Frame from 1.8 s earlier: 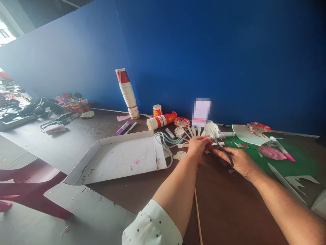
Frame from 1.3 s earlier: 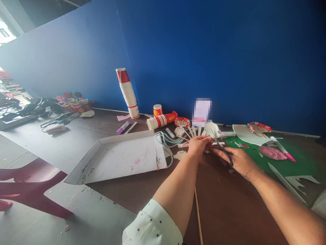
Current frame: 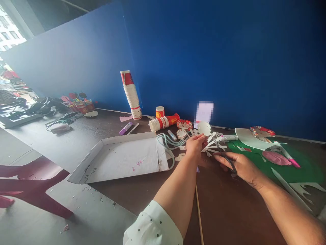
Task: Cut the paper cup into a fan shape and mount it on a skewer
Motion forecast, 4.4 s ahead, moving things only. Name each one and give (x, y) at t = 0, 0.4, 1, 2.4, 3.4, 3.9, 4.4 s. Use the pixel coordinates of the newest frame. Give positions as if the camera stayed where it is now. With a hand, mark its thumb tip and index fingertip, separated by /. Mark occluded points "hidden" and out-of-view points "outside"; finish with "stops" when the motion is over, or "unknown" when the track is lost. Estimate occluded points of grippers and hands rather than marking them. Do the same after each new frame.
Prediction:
black-handled scissors: (226, 158) (241, 147) (245, 146) (237, 148) (242, 151) (238, 152) (238, 153)
white scalloped paper cutout: (204, 129) (214, 133) (227, 140) (214, 137) (207, 142) (208, 143) (211, 145)
left hand: (207, 134)/(205, 135) (218, 139)/(214, 141) (230, 151)/(223, 149) (218, 141)/(213, 138) (207, 143)/(207, 141) (208, 143)/(207, 142) (212, 145)/(208, 139)
right hand: (215, 156)/(214, 161) (227, 145)/(225, 141) (231, 145)/(229, 143) (225, 146)/(224, 150) (234, 154)/(241, 155) (241, 152)/(237, 150) unknown

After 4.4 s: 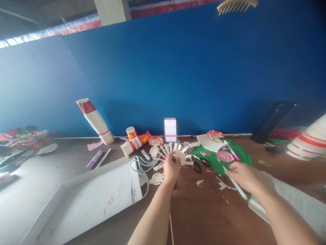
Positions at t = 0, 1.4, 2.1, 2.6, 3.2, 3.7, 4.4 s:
white scalloped paper cutout: (179, 158) (184, 183) stops
left hand: (179, 158)/(177, 153) (185, 210)/(189, 201) (189, 213)/(188, 202) (189, 212)/(188, 205) (188, 211)/(188, 200) stops

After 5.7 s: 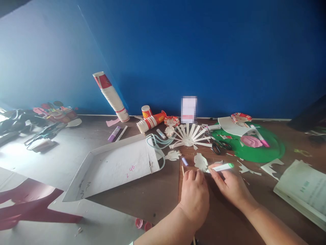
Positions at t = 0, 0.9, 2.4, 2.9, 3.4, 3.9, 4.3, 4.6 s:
left hand: (204, 185)/(203, 176) (204, 186)/(203, 175) (205, 186)/(203, 175) (204, 186)/(203, 176) (205, 186)/(204, 176) (215, 190)/(207, 172) stops

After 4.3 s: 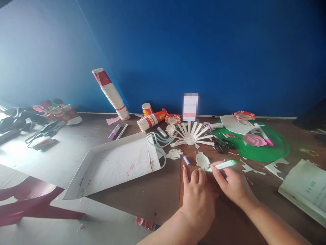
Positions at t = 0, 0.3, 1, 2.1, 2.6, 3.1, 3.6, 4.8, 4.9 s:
left hand: (217, 190)/(209, 172) (218, 190)/(209, 171) (217, 191)/(209, 171) (217, 191)/(210, 173) (217, 191)/(210, 172) (217, 191)/(210, 172) (217, 191)/(209, 176) (202, 187)/(201, 173) (202, 187)/(201, 173)

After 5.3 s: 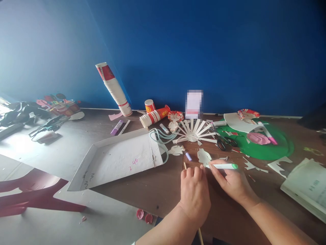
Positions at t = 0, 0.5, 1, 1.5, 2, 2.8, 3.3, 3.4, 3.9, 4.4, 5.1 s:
left hand: (203, 181)/(202, 166) (203, 182)/(204, 170) (199, 172)/(200, 159) (198, 174)/(199, 161) stops

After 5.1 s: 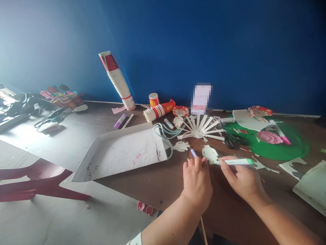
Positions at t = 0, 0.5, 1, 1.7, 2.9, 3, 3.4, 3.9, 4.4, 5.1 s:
left hand: (204, 172)/(205, 160) (204, 171)/(205, 159) (204, 172)/(205, 160) (204, 171)/(205, 161) (208, 175)/(210, 168) (208, 175)/(209, 168) (209, 175)/(210, 168) (209, 175)/(210, 168) (203, 169)/(204, 157) (203, 169)/(204, 160)

